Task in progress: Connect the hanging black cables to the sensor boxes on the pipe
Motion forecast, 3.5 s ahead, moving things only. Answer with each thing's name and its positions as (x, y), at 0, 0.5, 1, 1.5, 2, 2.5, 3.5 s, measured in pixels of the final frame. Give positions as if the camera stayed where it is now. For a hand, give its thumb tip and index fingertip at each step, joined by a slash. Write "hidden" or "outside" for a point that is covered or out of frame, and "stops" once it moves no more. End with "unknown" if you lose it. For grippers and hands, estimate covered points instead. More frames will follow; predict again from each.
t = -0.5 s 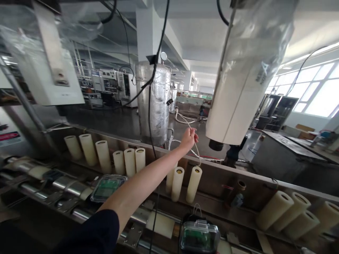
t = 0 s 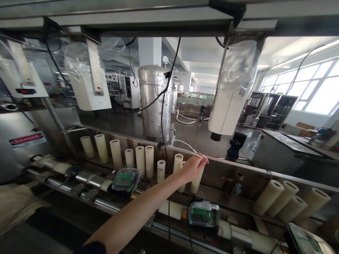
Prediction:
white cable with black clip connector: (191, 149) (191, 198) (186, 219) (185, 215) (187, 218) (189, 212) (188, 204)
thin black sensor lead wire: (190, 233) (192, 238) (194, 242) (193, 241) (194, 237) (194, 236) (194, 232)
left hand: (206, 158)/(207, 163) (187, 218)/(190, 215) outside outside/(171, 251) (163, 249)/(164, 242) (177, 248)/(174, 244) (169, 236)/(167, 231)

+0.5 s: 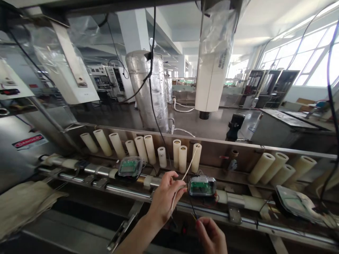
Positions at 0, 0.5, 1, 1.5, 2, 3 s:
white cable with black clip connector: (186, 171) (184, 188) (183, 185) (184, 188) (186, 183) (185, 177)
left hand: (183, 186)/(186, 185) (169, 228)/(179, 225) (170, 218)/(172, 211) (165, 210)/(166, 206) (177, 209)/(175, 207) (170, 201)/(168, 199)

